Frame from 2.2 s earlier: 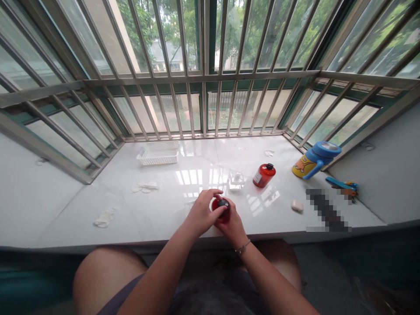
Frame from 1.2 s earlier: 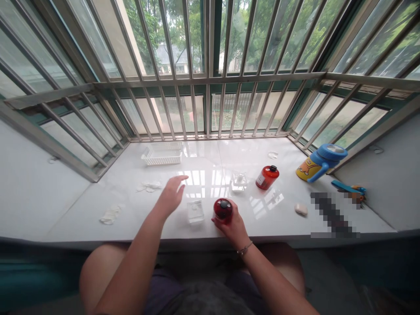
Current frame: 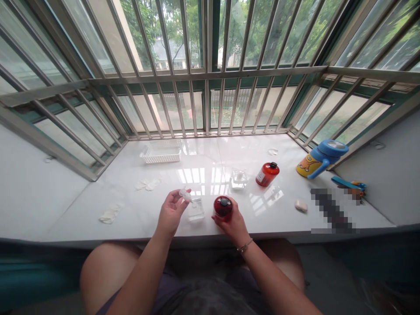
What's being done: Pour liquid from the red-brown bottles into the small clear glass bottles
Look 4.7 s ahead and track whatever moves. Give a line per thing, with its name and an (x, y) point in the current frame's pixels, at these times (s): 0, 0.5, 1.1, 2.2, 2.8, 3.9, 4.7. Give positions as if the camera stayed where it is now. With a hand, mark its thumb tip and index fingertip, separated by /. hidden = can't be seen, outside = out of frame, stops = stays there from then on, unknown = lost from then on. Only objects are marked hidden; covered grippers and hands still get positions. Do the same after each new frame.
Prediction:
small translucent stopper: (186, 195) (191, 201) (194, 203) (196, 204) hidden hidden hidden
left hand: (189, 199)/(184, 193) (194, 206)/(188, 197) (200, 214)/(194, 199) (203, 213)/(195, 201) (205, 212)/(201, 203) (207, 216)/(199, 201) (209, 216)/(204, 204)

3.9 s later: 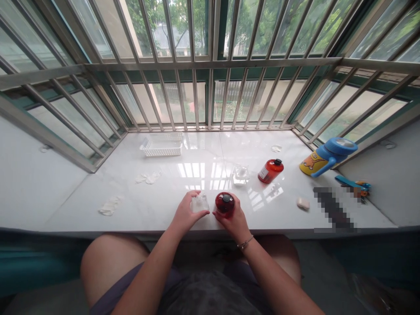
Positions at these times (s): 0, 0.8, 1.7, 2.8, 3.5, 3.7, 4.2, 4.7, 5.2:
red-brown bottle: (224, 204) (224, 205) (224, 205) (237, 206) (276, 196) (276, 196) (276, 196) (276, 196) (266, 200)
red-brown bottle: (270, 171) (270, 171) (270, 171) (270, 171) (270, 171) (268, 172) (235, 170) (210, 182) (210, 182)
small square clear glass bottle: (200, 204) (200, 204) (201, 204) (212, 202) (244, 199) (244, 199) (244, 199) (240, 199) (238, 175)
small square clear glass bottle: (241, 176) (241, 176) (241, 176) (241, 176) (241, 176) (241, 175) (204, 176) (161, 192) (162, 193)
black screw cap: (278, 162) (278, 162) (278, 162) (278, 162) (278, 162) (276, 162) (237, 161) (210, 173) (210, 173)
left hand: (208, 211)/(200, 196) (209, 211)/(204, 200) (209, 210)/(202, 195) (221, 210)/(216, 198) (240, 182)/(233, 169) (246, 183)/(242, 162) (208, 181)/(204, 165) (167, 195)/(162, 181) (166, 193)/(161, 185)
right hand: (215, 212)/(228, 194) (215, 213)/(228, 194) (215, 213)/(228, 194) (227, 210)/(240, 194) (283, 181)/(293, 168) (271, 168)/(274, 157) (234, 170)/(232, 159) (254, 206)/(240, 193) (255, 188)/(250, 170)

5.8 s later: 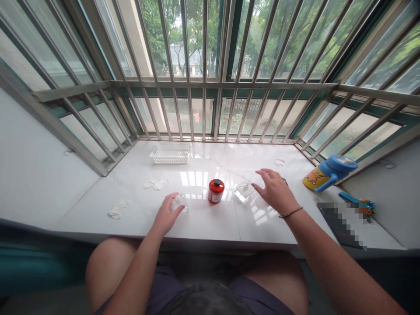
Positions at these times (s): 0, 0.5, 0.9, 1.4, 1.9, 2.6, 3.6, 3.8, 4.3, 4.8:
red-brown bottle: (215, 192) (215, 192) (214, 193) (233, 213) stops
small square clear glass bottle: (178, 204) (184, 205) (195, 204) (208, 204) stops
small translucent stopper: hidden hidden hidden hidden (205, 199) (204, 198) (207, 196) (198, 191) (160, 183) (165, 183)
black screw cap: (217, 183) (217, 183) (217, 185) (236, 207) stops
left hand: (182, 205)/(180, 196) (186, 207)/(186, 197) (198, 204)/(197, 198) (207, 200)/(210, 197) (209, 203)/(205, 197) (210, 203)/(206, 196) (211, 202)/(209, 195) (200, 196)/(198, 188) (160, 184)/(162, 179) (202, 191)/(207, 185)
right hand: (255, 184)/(256, 172) (234, 184)/(234, 173) (210, 190)/(211, 183) (229, 210)/(231, 203) stops

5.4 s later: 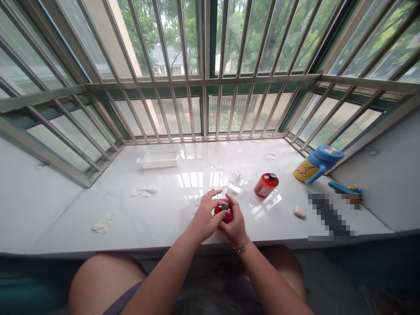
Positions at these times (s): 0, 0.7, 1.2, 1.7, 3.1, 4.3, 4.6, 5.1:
red-brown bottle: (224, 213) (223, 212) (223, 212) (226, 212) (220, 211) (223, 205) (217, 217) (209, 230)
small square clear glass bottle: (196, 207) (196, 207) (196, 207) hidden (193, 215) (256, 229) (252, 229) (232, 231)
black screw cap: (225, 207) (225, 208) (226, 208) (219, 206) (166, 214) stops
left hand: (225, 213)/(228, 206) (227, 215)/(225, 204) (227, 217)/(227, 204) (224, 210)/(224, 201) (199, 223)/(192, 199) (237, 217)/(219, 195) (225, 230)/(220, 207) (216, 250)/(212, 217)
right hand: (215, 216)/(227, 195) (216, 215)/(227, 196) (215, 215)/(227, 196) (217, 215)/(225, 197) (228, 219)/(244, 198) (246, 236)/(260, 218) (244, 236)/(256, 217) (227, 240)/(233, 217)

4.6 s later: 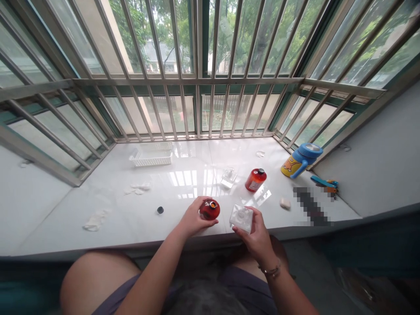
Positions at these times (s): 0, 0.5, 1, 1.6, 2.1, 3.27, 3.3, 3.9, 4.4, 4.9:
red-brown bottle: (209, 210) (202, 223) (202, 221) (201, 220) (200, 219) stops
small square clear glass bottle: (241, 219) (224, 221) (224, 221) (223, 219) (221, 216) (219, 213) stops
left hand: (217, 222)/(212, 201) (208, 240)/(205, 210) (206, 234)/(206, 210) (208, 239)/(205, 210) (206, 235)/(204, 209) stops
right hand: (234, 226)/(245, 209) (219, 231)/(225, 210) (221, 230)/(223, 209) (222, 228)/(218, 204) (220, 225)/(215, 200) (220, 221)/(213, 199) (220, 221)/(213, 199) (221, 219)/(212, 199) (223, 216)/(212, 199) (225, 215)/(213, 200)

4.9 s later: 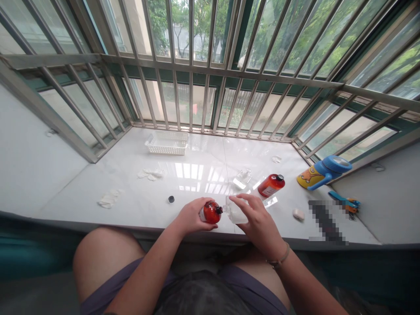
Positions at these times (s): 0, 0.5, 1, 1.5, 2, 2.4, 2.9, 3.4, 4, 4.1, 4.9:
right hand: (240, 215)/(230, 198) (240, 214)/(229, 198) (241, 213)/(229, 198) (246, 215)/(227, 198) (247, 214)/(227, 198) (246, 213)/(227, 198) (245, 210)/(226, 197) (245, 209)/(226, 197) (246, 208)/(226, 198) (246, 207)/(226, 198) (243, 205)/(225, 199)

